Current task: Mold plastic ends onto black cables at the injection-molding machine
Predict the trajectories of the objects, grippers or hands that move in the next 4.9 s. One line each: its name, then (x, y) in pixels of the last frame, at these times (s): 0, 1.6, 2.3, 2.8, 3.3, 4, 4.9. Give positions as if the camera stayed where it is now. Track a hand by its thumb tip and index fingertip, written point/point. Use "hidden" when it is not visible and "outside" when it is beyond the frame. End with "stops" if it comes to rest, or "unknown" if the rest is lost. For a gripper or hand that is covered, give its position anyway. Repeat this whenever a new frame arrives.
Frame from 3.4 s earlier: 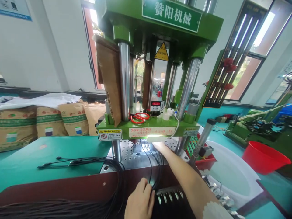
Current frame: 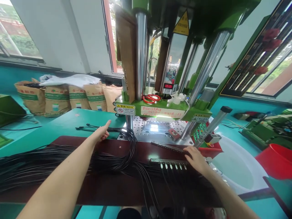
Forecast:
bunch of black cables: (174, 182) (169, 149) (164, 145) (163, 147) stops
left hand: (114, 122)/(110, 130) (172, 136)/(171, 138) (161, 127)/(161, 130) (152, 129)/(152, 126) (154, 125)/(153, 124) unknown

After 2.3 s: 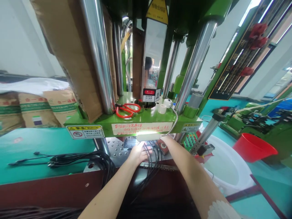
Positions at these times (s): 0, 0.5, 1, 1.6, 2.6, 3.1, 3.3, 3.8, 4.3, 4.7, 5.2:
left hand: (147, 141)/(147, 144) (136, 144)/(136, 141) (137, 139)/(136, 137) unknown

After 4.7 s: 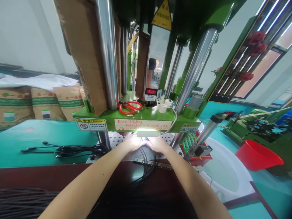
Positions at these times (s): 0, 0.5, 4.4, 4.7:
bunch of black cables: (149, 161) (149, 162) (150, 169) (150, 169)
right hand: (147, 142)/(148, 140) (147, 138)/(147, 138) outside/(198, 217) outside/(198, 215)

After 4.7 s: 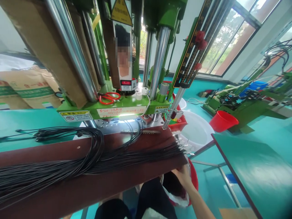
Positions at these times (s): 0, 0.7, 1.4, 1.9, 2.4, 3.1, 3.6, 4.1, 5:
slotted metal fixture bar: (140, 132) (140, 132) (140, 132) (140, 132) (140, 132) (140, 132) (140, 132) (152, 142) (157, 143)
bunch of black cables: hidden hidden hidden (148, 152) (151, 167) (157, 193) (151, 186) (144, 185) (154, 183)
right hand: (172, 165)/(173, 156) (176, 168)/(173, 160) (186, 182)/(180, 164) (176, 173)/(164, 151) (157, 188)/(147, 192) (152, 170)/(143, 156) (149, 145)/(143, 139) (162, 153)/(159, 152) (167, 157)/(162, 148)

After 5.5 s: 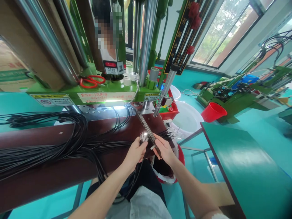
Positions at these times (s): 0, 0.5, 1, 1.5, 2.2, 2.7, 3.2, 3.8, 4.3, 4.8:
slotted metal fixture bar: (149, 132) (149, 134) (148, 132) (148, 134) (147, 135) (144, 137) (145, 136) (143, 139) (144, 137) (141, 139)
bunch of black cables: (140, 162) (141, 164) (136, 165) (140, 166) (137, 169) (138, 169) stops
left hand: (149, 140)/(145, 142) (153, 143)/(145, 147) (137, 136)/(137, 139) (148, 142)/(144, 147) (137, 137)/(138, 141) (142, 141)/(139, 145) (131, 135)/(134, 137) (138, 137)/(134, 144) (132, 136)/(129, 146) (132, 136)/(128, 146)
right hand: (155, 139)/(151, 133) (155, 140)/(150, 135) (156, 140)/(151, 134) (156, 141)/(151, 135) (154, 142)/(149, 136) (154, 144)/(148, 138) (154, 144)/(149, 138) (153, 145)/(147, 139) stops

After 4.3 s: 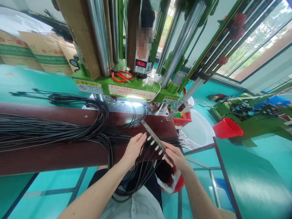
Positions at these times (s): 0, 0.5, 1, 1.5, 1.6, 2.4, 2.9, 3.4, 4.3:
slotted metal fixture bar: (156, 139) (154, 140) (154, 141) (145, 129) (145, 129) (147, 130) stops
bunch of black cables: (145, 170) (144, 171) (147, 169) (146, 153) (146, 150) (149, 143) stops
left hand: (147, 134)/(142, 143) (147, 135)/(141, 143) (148, 143)/(145, 146) (133, 140)/(129, 141) (130, 135)/(128, 136) (126, 117)/(126, 117) stops
right hand: (166, 148)/(160, 141) (165, 150)/(158, 143) (167, 151)/(159, 143) (162, 133)/(153, 129) (161, 133)/(153, 130) (158, 120)/(154, 118) stops

